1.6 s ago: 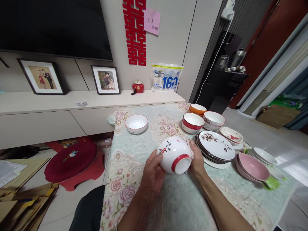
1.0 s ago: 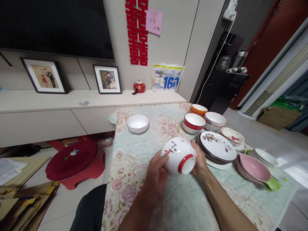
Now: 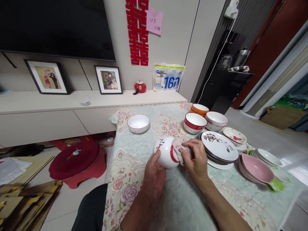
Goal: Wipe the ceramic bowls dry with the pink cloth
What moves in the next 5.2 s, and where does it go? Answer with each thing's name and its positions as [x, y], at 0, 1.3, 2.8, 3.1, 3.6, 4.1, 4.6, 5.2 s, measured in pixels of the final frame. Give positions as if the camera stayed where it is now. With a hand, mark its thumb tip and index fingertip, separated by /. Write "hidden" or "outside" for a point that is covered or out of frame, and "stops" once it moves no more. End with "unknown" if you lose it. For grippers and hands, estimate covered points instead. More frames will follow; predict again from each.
white bowl with red rim: [167, 153] [169, 152] [177, 158] [181, 162] [174, 164] [179, 161] [177, 164] [184, 167]
pink cloth: [180, 149] [182, 153] hidden [198, 162] [183, 163] [196, 163] [190, 159] [200, 163]
left hand: [160, 148]/[163, 143] [164, 148]/[167, 144] [165, 149]/[168, 151] [170, 154]/[167, 163] [179, 163]/[174, 169] [171, 156]/[166, 162] [174, 160]/[166, 166] [178, 162]/[170, 168]
right hand: [183, 148]/[182, 144] [183, 150]/[179, 151] unknown

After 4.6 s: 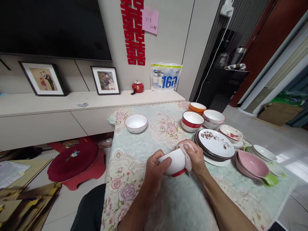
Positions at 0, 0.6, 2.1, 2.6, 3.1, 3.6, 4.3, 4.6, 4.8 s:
white bowl with red rim: [174, 162] [180, 165] [168, 148] [172, 154] [168, 153] [168, 149] [165, 148] [161, 148] [162, 144]
pink cloth: [187, 157] [196, 161] [183, 155] [172, 152] [173, 144] [175, 168] [162, 153] [165, 151] [162, 155]
left hand: [171, 158]/[163, 164] [174, 160]/[167, 166] [171, 154]/[155, 139] [175, 160]/[164, 143] [174, 161]/[161, 141] [167, 152]/[157, 140] [158, 146]/[153, 140] [158, 146]/[152, 139] [157, 146]/[149, 141]
right hand: [183, 146]/[179, 147] [189, 140]/[191, 150] [182, 141]/[176, 140] [179, 151]/[178, 136] [172, 156]/[165, 151] [169, 169]/[165, 168] [164, 166]/[162, 167] [174, 165]/[163, 159] [169, 167]/[161, 167]

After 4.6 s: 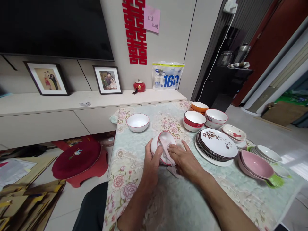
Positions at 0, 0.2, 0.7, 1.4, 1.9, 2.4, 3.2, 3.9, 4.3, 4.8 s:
white bowl with red rim: [163, 147] [164, 144] [165, 148] [171, 152] [166, 149] [166, 147] [168, 146] [169, 147] [169, 146] [167, 145]
left hand: [160, 145]/[155, 139] [159, 145]/[151, 140] [162, 145]/[157, 141] [167, 149]/[166, 143] [159, 144]/[158, 141] [164, 147]/[157, 140] [170, 151]/[157, 141] [171, 152]/[161, 141] [171, 151]/[158, 140] [170, 150]/[156, 141]
right hand: [176, 165]/[165, 158] [171, 166]/[163, 166] [174, 165]/[165, 158] [173, 156]/[166, 152] [169, 168]/[158, 163] [170, 168]/[160, 167] [170, 165]/[163, 165] [168, 166]/[164, 164] [170, 163]/[164, 165] [168, 162]/[162, 164]

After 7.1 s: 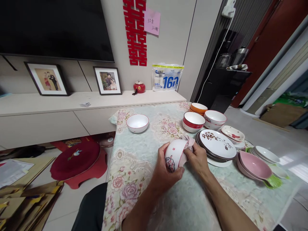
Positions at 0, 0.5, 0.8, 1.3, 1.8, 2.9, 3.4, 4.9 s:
white bowl with red rim: [176, 155] [171, 160] [170, 155] [173, 156] [170, 154] [167, 150] [166, 153] [161, 143]
pink cloth: [188, 146] [177, 147] [181, 147] [184, 144] [183, 147] [176, 160] [177, 149] [180, 146]
left hand: [182, 168]/[170, 144] [177, 162]/[170, 147] [175, 160]/[163, 143] [180, 165]/[168, 144] [175, 159]/[160, 141] [169, 152]/[154, 140] [164, 148]/[157, 142] [150, 141]/[157, 137]
right hand: [186, 146]/[183, 144] [182, 154]/[175, 145] [180, 150]/[176, 145] [183, 155]/[178, 150] [178, 150]/[174, 147] [174, 154]/[170, 152] [177, 154]/[178, 154] [168, 166]/[160, 155]

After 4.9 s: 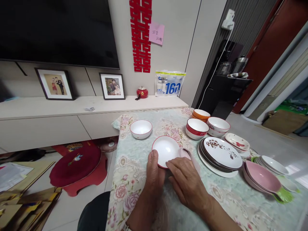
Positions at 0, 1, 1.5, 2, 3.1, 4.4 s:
white bowl with red rim: [166, 151] [173, 119] [179, 116] [182, 118] stops
white bowl with red rim: [141, 129] [141, 129] [141, 129] [141, 129] [164, 146] [176, 155]
pink cloth: [185, 155] hidden hidden hidden [181, 151] [181, 175]
right hand: [173, 176]/[165, 164] [171, 127]/[173, 124] [174, 123]/[176, 119] [160, 123]/[161, 120] [170, 158]/[167, 158] [175, 164]/[169, 166]

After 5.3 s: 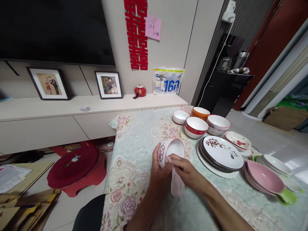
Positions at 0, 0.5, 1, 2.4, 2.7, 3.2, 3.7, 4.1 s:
white bowl with red rim: [171, 152] [163, 151] [164, 151] [166, 150] [167, 150] [168, 151] [169, 150] [165, 150]
pink cloth: [176, 180] [165, 161] [172, 171] [167, 164] [168, 170] [168, 165] [169, 168] [166, 163]
left hand: [169, 158]/[160, 143] [153, 148]/[153, 145] [159, 151]/[157, 145] [160, 152]/[156, 145] [164, 154]/[158, 146] [166, 155]/[159, 147] [165, 155]/[158, 148] [161, 152]/[156, 147]
right hand: [168, 166]/[166, 174] [170, 163]/[164, 161] [168, 168]/[160, 165] [171, 165]/[164, 162] [166, 172]/[162, 170] [166, 169]/[164, 170] [167, 169]/[164, 169] [171, 165]/[164, 163]

